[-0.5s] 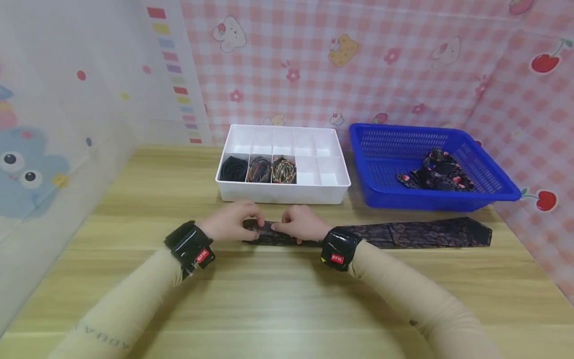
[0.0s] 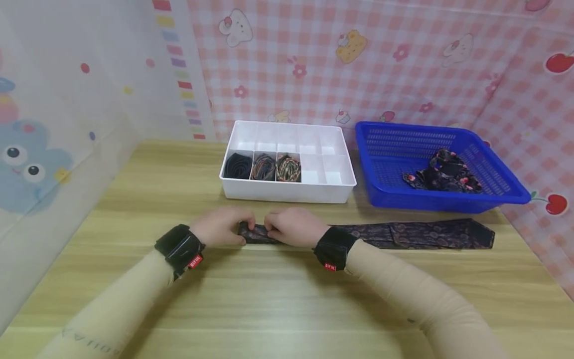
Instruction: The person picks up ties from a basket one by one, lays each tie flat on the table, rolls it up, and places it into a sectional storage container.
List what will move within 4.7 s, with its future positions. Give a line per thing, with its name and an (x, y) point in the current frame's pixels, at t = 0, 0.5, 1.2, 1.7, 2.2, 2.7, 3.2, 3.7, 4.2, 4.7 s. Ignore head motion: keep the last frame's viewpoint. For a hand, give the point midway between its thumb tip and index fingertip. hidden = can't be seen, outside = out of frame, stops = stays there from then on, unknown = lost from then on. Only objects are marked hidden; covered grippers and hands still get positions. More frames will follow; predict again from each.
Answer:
dark purple paisley tie: (373, 234) (361, 234) (383, 234) (383, 234) (370, 234) (300, 234) (303, 235) (283, 236) (270, 230) (305, 241)
left hand: (246, 233) (246, 213) (269, 234) (264, 237) (261, 222) (290, 224) (292, 236) (268, 238) (270, 220) (305, 225)
right hand: (269, 230) (253, 219) (286, 226) (286, 231) (274, 226) (309, 226) (311, 228) (295, 232) (283, 230) (315, 234)

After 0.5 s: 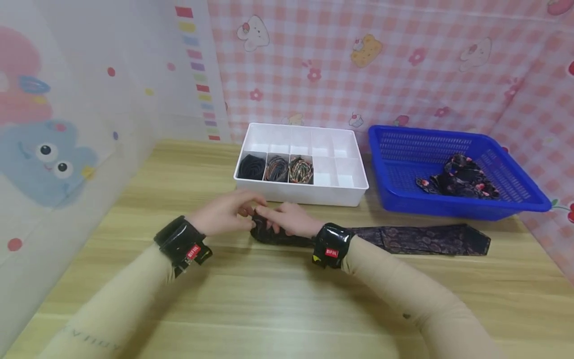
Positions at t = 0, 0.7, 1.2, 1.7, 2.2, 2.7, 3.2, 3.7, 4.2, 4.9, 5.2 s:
dark purple paisley tie: (373, 237) (395, 238) (396, 238) (382, 237) (312, 235) (315, 236) (295, 237) (282, 230) (316, 242) (295, 233) (280, 226)
left hand: (260, 213) (281, 234) (276, 237) (274, 222) (302, 225) (304, 237) (280, 238) (283, 220) (316, 226) (288, 226) (281, 215)
right hand: (266, 219) (298, 227) (297, 232) (286, 226) (321, 228) (322, 229) (306, 234) (295, 231) (326, 236) (309, 231) (295, 225)

